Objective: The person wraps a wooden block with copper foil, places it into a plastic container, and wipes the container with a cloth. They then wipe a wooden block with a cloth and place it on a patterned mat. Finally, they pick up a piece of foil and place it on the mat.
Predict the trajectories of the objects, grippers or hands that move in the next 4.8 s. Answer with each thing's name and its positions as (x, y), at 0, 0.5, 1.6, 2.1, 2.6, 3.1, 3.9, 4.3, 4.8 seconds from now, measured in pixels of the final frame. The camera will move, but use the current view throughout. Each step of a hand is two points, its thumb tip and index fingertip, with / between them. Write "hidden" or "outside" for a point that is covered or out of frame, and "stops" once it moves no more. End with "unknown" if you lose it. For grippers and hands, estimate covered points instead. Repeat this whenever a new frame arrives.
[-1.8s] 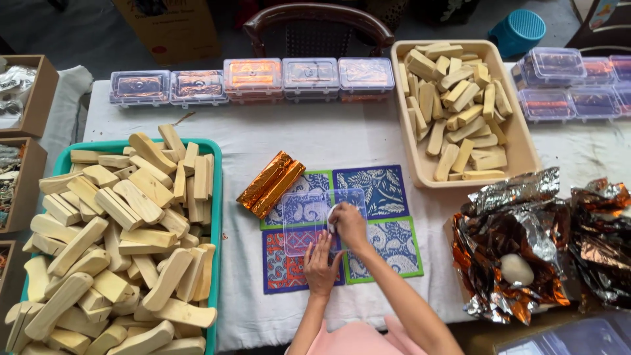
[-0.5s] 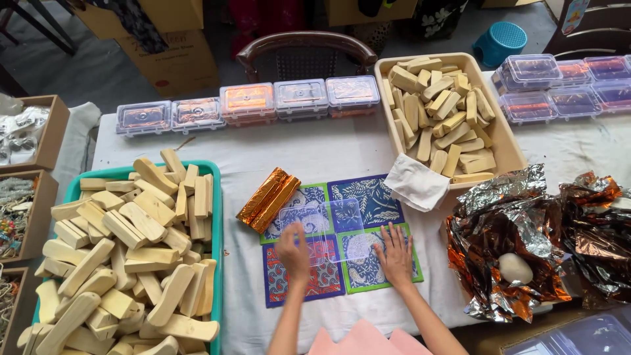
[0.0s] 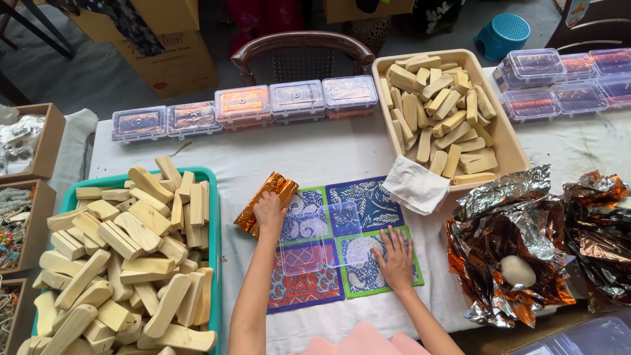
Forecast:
copper foil-wrapped block: (275, 207) (305, 210) (346, 248) (349, 255) (356, 264) (351, 253) (347, 244) (348, 232) (349, 232)
left hand: (285, 209)/(272, 199) (302, 209)/(299, 206) (335, 251)/(344, 243) (343, 271)/(348, 252) (340, 276)/(337, 256) (346, 274)/(335, 255) (345, 256)/(346, 247) (346, 270)/(343, 258) (346, 268)/(343, 264)
right hand: (374, 249)/(383, 229) (377, 247)/(385, 230) (358, 257)/(357, 258) (357, 256)/(363, 222) (358, 266)/(354, 232) (365, 264)/(359, 232) (348, 245)/(349, 238) (341, 233)/(356, 217) (341, 234)/(355, 217)

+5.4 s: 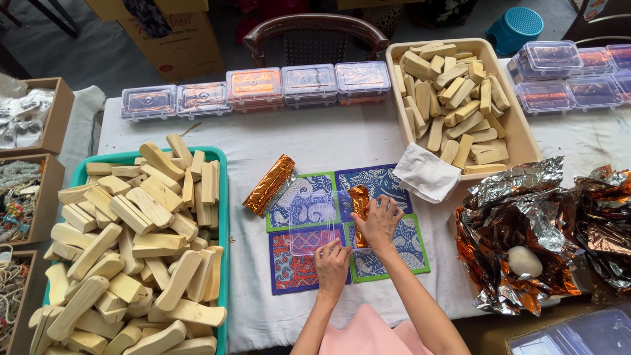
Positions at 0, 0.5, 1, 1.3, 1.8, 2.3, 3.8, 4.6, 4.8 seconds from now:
copper foil-wrapped block: (269, 183) (269, 183) (269, 183) (269, 183) (269, 183) (269, 183) (326, 206) (336, 221) (337, 220)
left hand: (352, 252)/(349, 248) (366, 252)/(360, 236) (369, 254)/(361, 244) (367, 247)/(359, 233) (362, 243)/(359, 233) (352, 238)/(351, 230) (325, 209)/(328, 205) (340, 228)/(336, 218) (344, 228)/(338, 217)
right hand: (351, 218)/(370, 209) (351, 214)/(369, 206) (356, 207)/(360, 194) (355, 207)/(360, 192) (352, 207)/(359, 197) (374, 212)/(373, 203) (339, 205)/(332, 207) (343, 216)/(345, 209) (342, 218)/(343, 210)

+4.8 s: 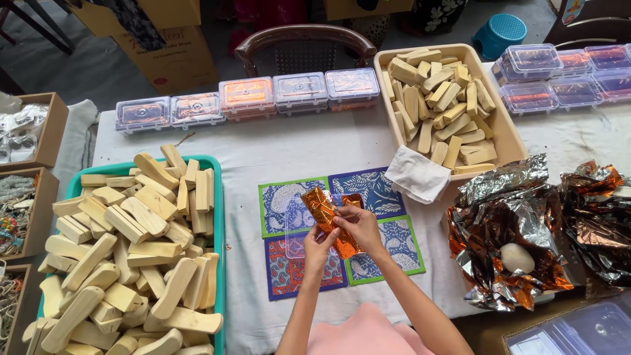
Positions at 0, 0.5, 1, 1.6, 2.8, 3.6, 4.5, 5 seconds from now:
left hand: (338, 230)/(332, 220) (338, 229)/(322, 215) (342, 229)/(331, 215) (340, 232)/(335, 220) (336, 250)/(334, 223) (335, 248)/(333, 217) (294, 234)/(279, 224) (359, 244)/(350, 226)
right hand: (335, 220)/(336, 212) (343, 219)/(346, 216) (346, 218)/(348, 214) (346, 217)/(346, 212) (343, 248)/(334, 220) (338, 245)/(337, 213) (347, 212)/(357, 197) (373, 201)/(368, 197)

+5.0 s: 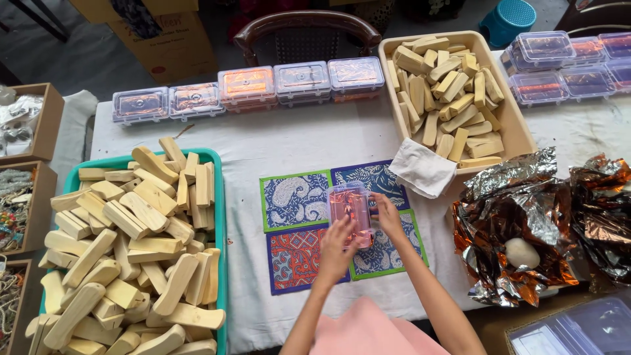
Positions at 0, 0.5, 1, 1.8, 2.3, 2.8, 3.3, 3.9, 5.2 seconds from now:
white cloth: (423, 169) (423, 169) (423, 169) (423, 169) (423, 169) (423, 169) (421, 166) (391, 183) (358, 205)
copper foil-wrapped block: (360, 217) (354, 219) (346, 221) (345, 221) (345, 220) (346, 225) (344, 227) (341, 230) hidden
left hand: (362, 239)/(353, 221) (361, 247)/(350, 227) (334, 246)/(344, 225) (341, 244)/(343, 225) (340, 243)/(343, 224) (337, 245)/(341, 227) (337, 237)/(317, 215) (340, 244)/(307, 220) (339, 244)/(307, 214)
right hand: (377, 195)/(371, 191) (361, 220)/(374, 202) (358, 224)/(361, 204) (365, 226)/(364, 204) (365, 226)/(365, 205) (370, 233)/(369, 214) (409, 196)/(420, 163) (410, 188)/(398, 167) (335, 219)/(346, 192)

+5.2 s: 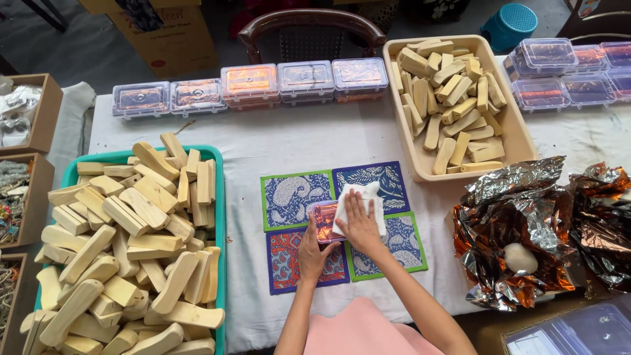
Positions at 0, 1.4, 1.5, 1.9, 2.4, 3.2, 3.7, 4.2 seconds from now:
white cloth: (360, 207) (356, 222) (364, 219) (337, 210) (356, 209) (391, 228) (424, 184) (428, 185)
right hand: (336, 220)/(348, 193) (339, 241)/(338, 217) (345, 237)/(347, 212) (316, 227)/(318, 202) (334, 218)/(341, 194) (399, 221)/(393, 215) (423, 178)/(428, 162) (361, 219)/(373, 197)

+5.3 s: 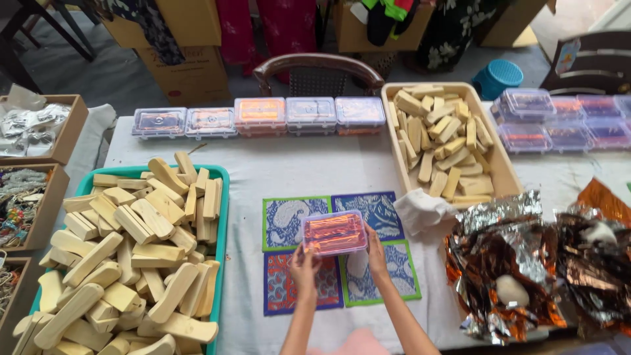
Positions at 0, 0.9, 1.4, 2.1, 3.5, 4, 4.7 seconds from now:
clear plastic container with hinged lid: (334, 233) (213, 119) (195, 112) (202, 110) (209, 113) stops
left hand: (310, 247)/(304, 243) (189, 129)/(189, 129) (168, 126)/(172, 126) (174, 123)/(173, 124) (242, 144)/(231, 128) (360, 282)/(345, 257) (358, 284)/(355, 263)
right hand: (373, 231)/(363, 221) (345, 259)/(351, 239) (347, 265)/(353, 246) (346, 256)/(352, 238) (343, 244)/(350, 225) (349, 243)/(353, 224) (440, 328)/(439, 320)

